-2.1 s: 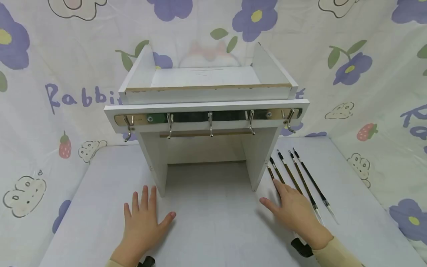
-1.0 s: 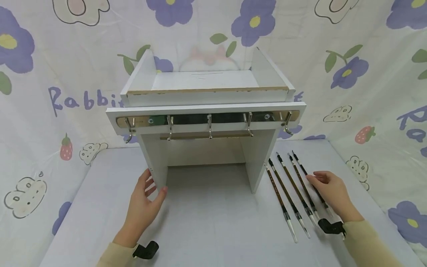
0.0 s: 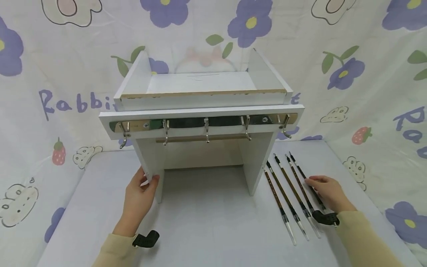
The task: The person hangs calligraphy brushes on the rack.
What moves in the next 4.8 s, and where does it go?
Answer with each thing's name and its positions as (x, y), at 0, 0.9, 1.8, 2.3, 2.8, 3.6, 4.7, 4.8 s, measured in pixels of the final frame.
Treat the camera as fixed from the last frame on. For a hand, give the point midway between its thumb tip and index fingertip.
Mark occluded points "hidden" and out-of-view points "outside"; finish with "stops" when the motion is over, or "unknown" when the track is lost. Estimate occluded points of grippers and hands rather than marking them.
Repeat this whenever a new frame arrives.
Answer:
black calligraphy brush: (311, 187) (312, 189) (314, 189) (326, 179) (321, 169) (314, 178) (313, 185) (313, 184)
right hand: (302, 175) (301, 178) (304, 179) (312, 169) (309, 163) (302, 173) stops

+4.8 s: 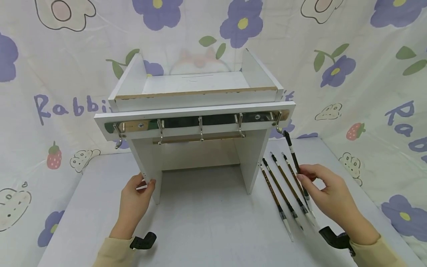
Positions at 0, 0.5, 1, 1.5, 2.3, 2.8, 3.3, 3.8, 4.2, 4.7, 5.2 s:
black calligraphy brush: (300, 176) (302, 176) (303, 176) (305, 175) (305, 175) (306, 175) (307, 174) (310, 172) stops
right hand: (294, 171) (296, 172) (297, 171) (299, 170) (299, 170) (299, 171) (301, 170) (304, 168) stops

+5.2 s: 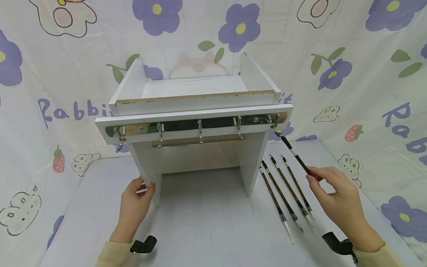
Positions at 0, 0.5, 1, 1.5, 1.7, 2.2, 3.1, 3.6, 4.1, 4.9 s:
black calligraphy brush: (309, 174) (305, 175) (294, 178) (277, 179) (272, 178) (268, 176) (269, 175) (268, 175) (268, 175) (264, 174)
right hand: (303, 171) (301, 172) (290, 177) (273, 181) (268, 181) (264, 180) (265, 180) (264, 179) (264, 179) (275, 175)

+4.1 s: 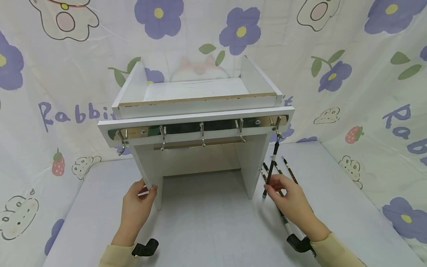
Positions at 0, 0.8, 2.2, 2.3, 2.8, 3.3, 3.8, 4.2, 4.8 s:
brown calligraphy brush: (295, 179) (295, 179) (295, 179) (295, 179) (300, 189) (303, 190) (304, 191) (304, 191) (316, 187)
right hand: (265, 181) (276, 177) (294, 178) (294, 178) (293, 180) (294, 182) (293, 183) (293, 184) (300, 177)

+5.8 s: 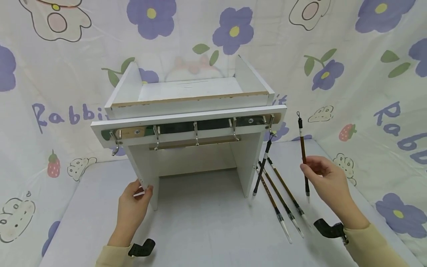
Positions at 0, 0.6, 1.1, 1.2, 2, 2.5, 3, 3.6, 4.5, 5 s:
brown calligraphy brush: (304, 162) (301, 164) (290, 174) (288, 176) (271, 177) (269, 177) (269, 176) (268, 176) (259, 181) (245, 182)
right hand: (297, 161) (295, 165) (285, 169) (283, 170) (269, 175) (267, 175) (267, 174) (266, 174) (257, 179) (245, 182)

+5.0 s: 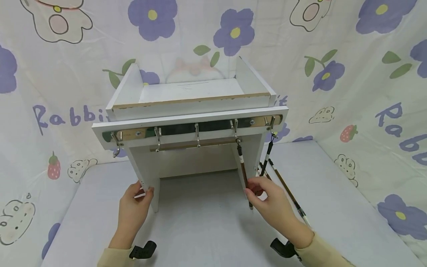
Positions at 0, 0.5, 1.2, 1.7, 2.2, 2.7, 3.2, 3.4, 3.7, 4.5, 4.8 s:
brown calligraphy brush: (246, 183) (238, 181) (234, 178) stops
right hand: (247, 183) (238, 180) (234, 178) (235, 178) (245, 178) (262, 180) (275, 174) (278, 173) (280, 174) (283, 176) (283, 177)

